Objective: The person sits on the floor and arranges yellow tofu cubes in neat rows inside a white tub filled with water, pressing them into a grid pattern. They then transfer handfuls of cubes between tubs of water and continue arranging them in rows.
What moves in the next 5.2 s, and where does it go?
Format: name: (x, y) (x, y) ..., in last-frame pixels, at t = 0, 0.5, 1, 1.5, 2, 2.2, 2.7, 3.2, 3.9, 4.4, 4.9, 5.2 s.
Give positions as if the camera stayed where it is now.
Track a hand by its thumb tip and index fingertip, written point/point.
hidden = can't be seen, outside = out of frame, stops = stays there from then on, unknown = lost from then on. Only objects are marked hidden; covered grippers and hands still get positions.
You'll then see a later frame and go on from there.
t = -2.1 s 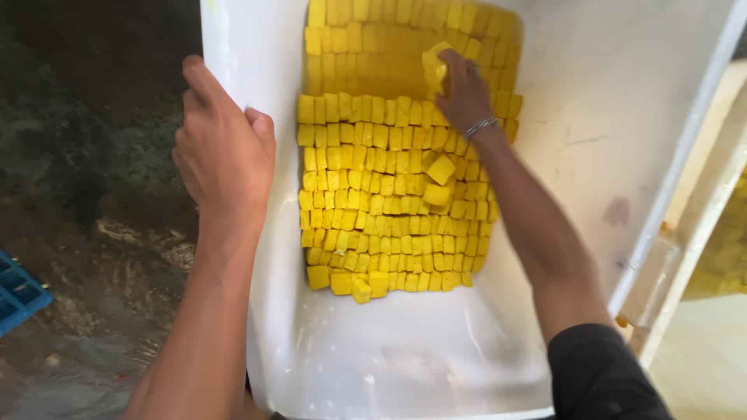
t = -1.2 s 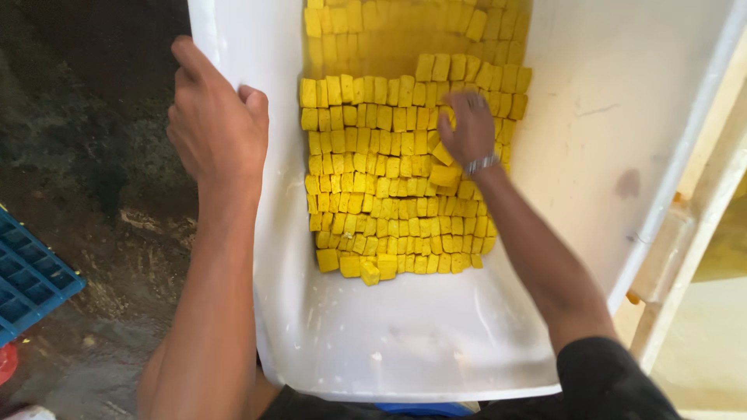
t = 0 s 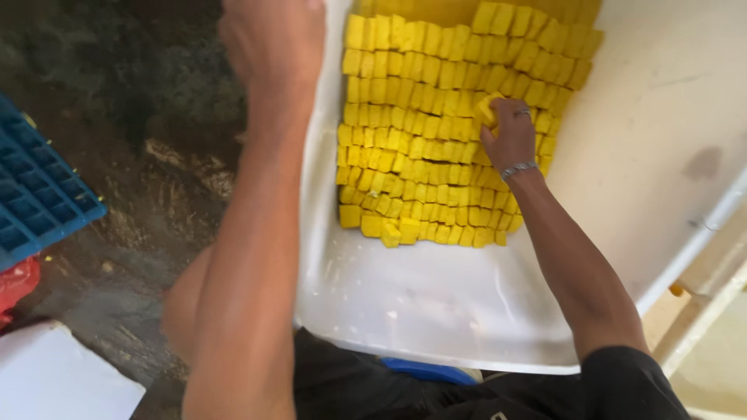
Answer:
small bunch of yellow tofu cubes: (489, 110) (423, 229) (422, 212) (439, 198) (415, 210) (386, 212) (380, 211) (410, 211) (455, 212) (502, 130) (492, 118) (480, 4)
pair of yellow tofu cubes: (361, 220) (361, 220) (358, 206) (370, 225) (378, 217) (365, 179) (381, 179) (369, 167) (406, 173) (420, 241) stops
right hand: (474, 125)/(483, 102) (423, 237)/(425, 215) (414, 221)/(419, 197) (432, 209)/(440, 188) (411, 217)/(418, 196) (384, 224)/(384, 203) (389, 227)/(369, 213) (365, 200)/(359, 163) (440, 230)/(454, 181) (485, 137)/(515, 113) (475, 131)/(498, 104) (470, 42)/(482, 3)

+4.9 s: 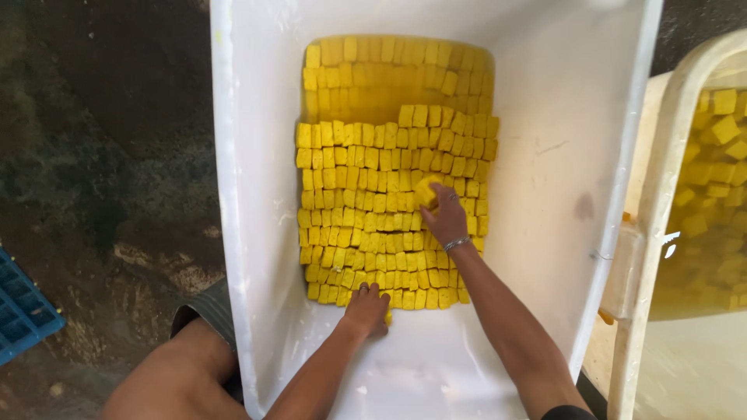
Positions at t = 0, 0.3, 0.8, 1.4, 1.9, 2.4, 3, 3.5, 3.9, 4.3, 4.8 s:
small bunch of yellow tofu cubes: (428, 190) (398, 107) (372, 122) (381, 121) hidden hidden hidden hidden hidden hidden hidden
pair of yellow tofu cubes: (385, 315) (388, 318) (399, 278) (347, 105) (343, 113) (339, 121) hidden hidden hidden hidden hidden
left hand: (379, 324)/(381, 302) (381, 334)/(386, 307) (400, 288)/(397, 265) (359, 106)/(344, 96) (351, 108)/(347, 116) (399, 120)/(398, 109) (391, 88)/(378, 58) (636, 164)/(656, 107) (590, 147)/(580, 123) (600, 151)/(584, 137) (603, 153)/(585, 141)
right hand: (417, 202)/(431, 178) (397, 134)/(399, 106) (384, 143)/(363, 124) (429, 100)/(427, 87) (350, 127)/(352, 120) (397, 127)/(393, 110) (422, 107)/(418, 81) outside (589, 215)/(586, 199) (549, 202)/(566, 185) (551, 178)/(568, 168)

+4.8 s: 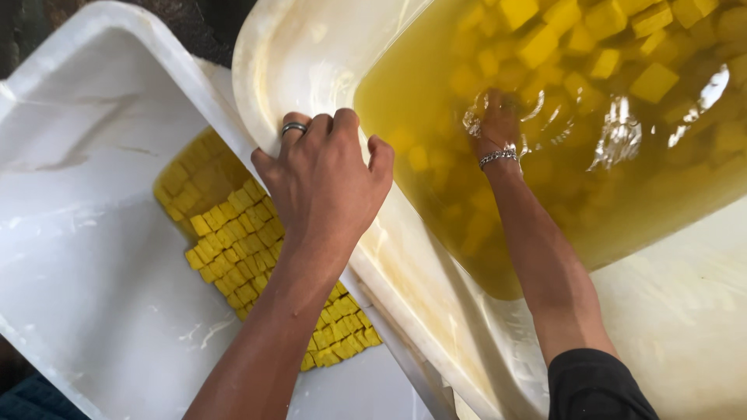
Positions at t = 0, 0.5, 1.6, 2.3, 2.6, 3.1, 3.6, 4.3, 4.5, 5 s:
small handful of yellow tofu cubes: hidden hidden (463, 103) (153, 231) (168, 237) hidden hidden (176, 243) stops
left hand: (368, 143)/(347, 140) (368, 136)/(349, 140) (216, 195)/(178, 166) (104, 284)/(60, 263) (102, 281)/(65, 261) (100, 277)/(67, 258) (99, 277)/(69, 257) (243, 185)/(242, 185) (251, 196)/(252, 201) (278, 161)/(279, 161)
right hand: (473, 113)/(487, 88) (471, 116)/(487, 87) (468, 123)/(507, 21) (204, 222)/(178, 206) (212, 227)/(181, 220) (222, 229)/(211, 214) (216, 235)/(220, 223) (259, 182)/(267, 176) (263, 194)/(277, 188) (291, 152)/(298, 147)

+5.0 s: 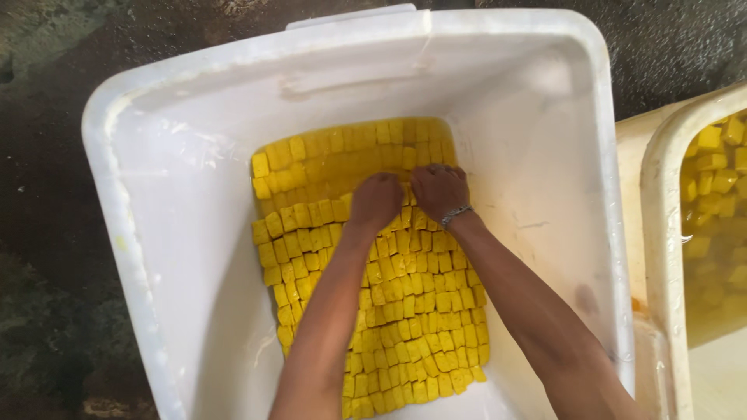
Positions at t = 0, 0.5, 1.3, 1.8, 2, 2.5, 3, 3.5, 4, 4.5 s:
double handful of yellow tofu cubes: hidden hidden hidden hidden hidden hidden hidden hidden (615, 235) (597, 240)
left hand: (398, 184)/(394, 184) (416, 199)/(412, 181) (370, 386)/(359, 361) (406, 404)/(393, 378) (456, 364)/(445, 339) (634, 192)/(614, 177) (585, 149)/(554, 139) (612, 140)/(571, 138) (639, 171)/(584, 168) (610, 205)/(568, 200)
right hand: (407, 180)/(408, 178) (420, 184)/(425, 181) (492, 377)/(491, 343) (500, 407)/(496, 378) (634, 382)/(615, 354) (679, 264)/(664, 273) (688, 288)/(705, 306) (669, 294)/(650, 292) (654, 266)/(632, 258) (622, 252)/(592, 244)

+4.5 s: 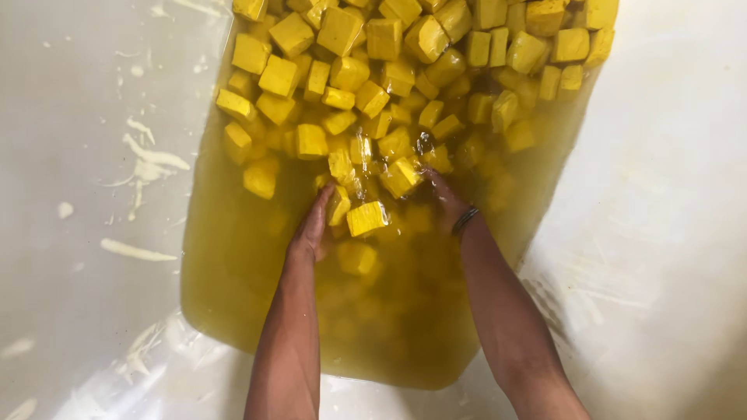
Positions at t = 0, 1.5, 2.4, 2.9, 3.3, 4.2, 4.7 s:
double handful of yellow tofu cubes: (373, 198) outside outside outside stops
double handful of yellow tofu cubes: hidden hidden hidden hidden hidden (378, 298) (377, 336)
right hand: (421, 158)/(411, 159) outside outside (343, 287)/(347, 248) (450, 169)/(482, 144) (436, 241)/(442, 240) (413, 284)/(413, 287)

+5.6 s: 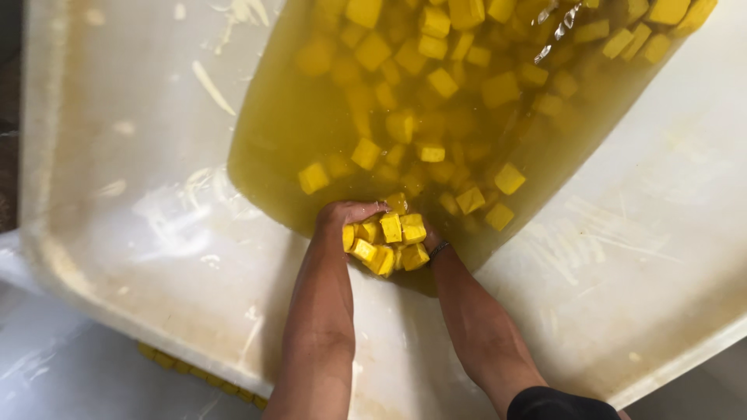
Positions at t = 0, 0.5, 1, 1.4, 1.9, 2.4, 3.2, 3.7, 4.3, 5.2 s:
double handful of yellow tofu cubes: (386, 239) (335, 244) (186, 380) (265, 364) (225, 379) (225, 379) hidden hidden hidden hidden
double handful of yellow tofu cubes: hidden hidden hidden hidden hidden hidden hidden (400, 196) (399, 225) (385, 238)
left hand: (404, 208)/(384, 184) (358, 180)/(311, 183) (144, 339)/(156, 320) (233, 356)/(255, 347) (184, 359)/(197, 345) (336, 144)/(324, 135) (335, 125)/(302, 115) (363, 160)/(336, 157) (404, 175)/(385, 175) (396, 190)/(371, 189)
right hand: (402, 185)/(378, 189) (353, 162)/(312, 157) (155, 318)/(136, 339) (245, 344)/(256, 343) (246, 323)/(233, 286) (519, 106)/(519, 109) (504, 102)/(532, 86) (457, 165)/(460, 164) (427, 197)/(416, 206) (409, 189)/(376, 199)

